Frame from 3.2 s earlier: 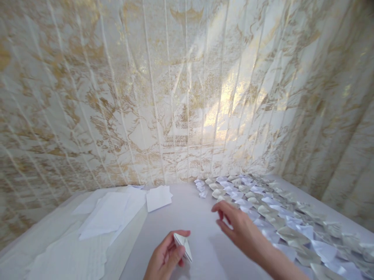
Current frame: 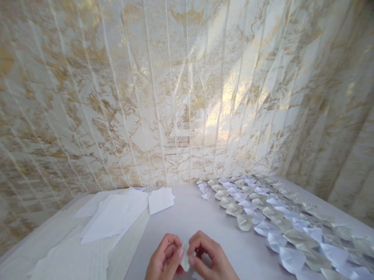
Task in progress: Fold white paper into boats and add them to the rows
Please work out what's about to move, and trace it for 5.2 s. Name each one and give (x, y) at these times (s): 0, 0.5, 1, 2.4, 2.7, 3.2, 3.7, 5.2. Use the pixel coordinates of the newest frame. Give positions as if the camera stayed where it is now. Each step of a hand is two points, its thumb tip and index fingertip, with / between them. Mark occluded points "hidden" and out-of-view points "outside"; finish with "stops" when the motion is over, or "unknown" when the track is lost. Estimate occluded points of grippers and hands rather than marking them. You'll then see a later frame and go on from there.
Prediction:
left hand: (183, 246)/(180, 250) (185, 251)/(184, 249) (187, 254)/(180, 267) (190, 253)/(193, 254) (186, 246)/(187, 261) (187, 251)/(185, 270) (192, 255)/(192, 273) unknown
right hand: (189, 258)/(190, 259) (190, 253)/(189, 261) (190, 251)/(193, 259) (190, 269)/(185, 260) (200, 256)/(186, 253) (188, 261)/(193, 269) (189, 254)/(196, 264) (189, 257)/(188, 261)

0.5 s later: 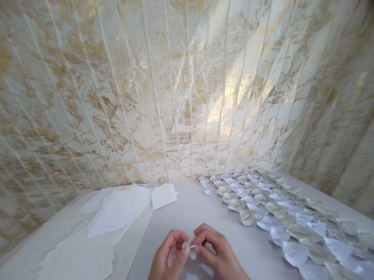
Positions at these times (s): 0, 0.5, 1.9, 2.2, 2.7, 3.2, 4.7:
left hand: (188, 244)/(187, 242) (190, 246)/(184, 259) (193, 246)/(196, 247) (189, 239)/(191, 253) (190, 243)/(189, 262) (195, 247)/(195, 265) unknown
right hand: (193, 246)/(192, 254) (194, 244)/(196, 251) (193, 261)/(188, 252) (203, 248)/(189, 246) (191, 253)/(196, 261) (192, 247)/(199, 256) (193, 249)/(191, 253)

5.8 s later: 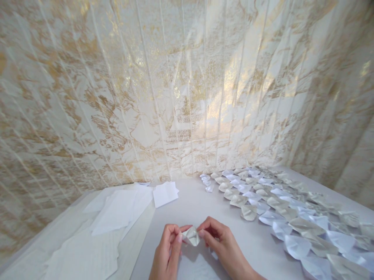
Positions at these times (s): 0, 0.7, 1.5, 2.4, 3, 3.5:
folded white paper boat: (191, 236) (192, 239) (190, 232) (195, 248) (198, 251) (205, 252)
right hand: (198, 229)/(200, 239) (194, 241)/(198, 243) (200, 231)/(201, 238) (206, 244)/(194, 229) (201, 240)/(194, 237) (213, 243)/(211, 246)

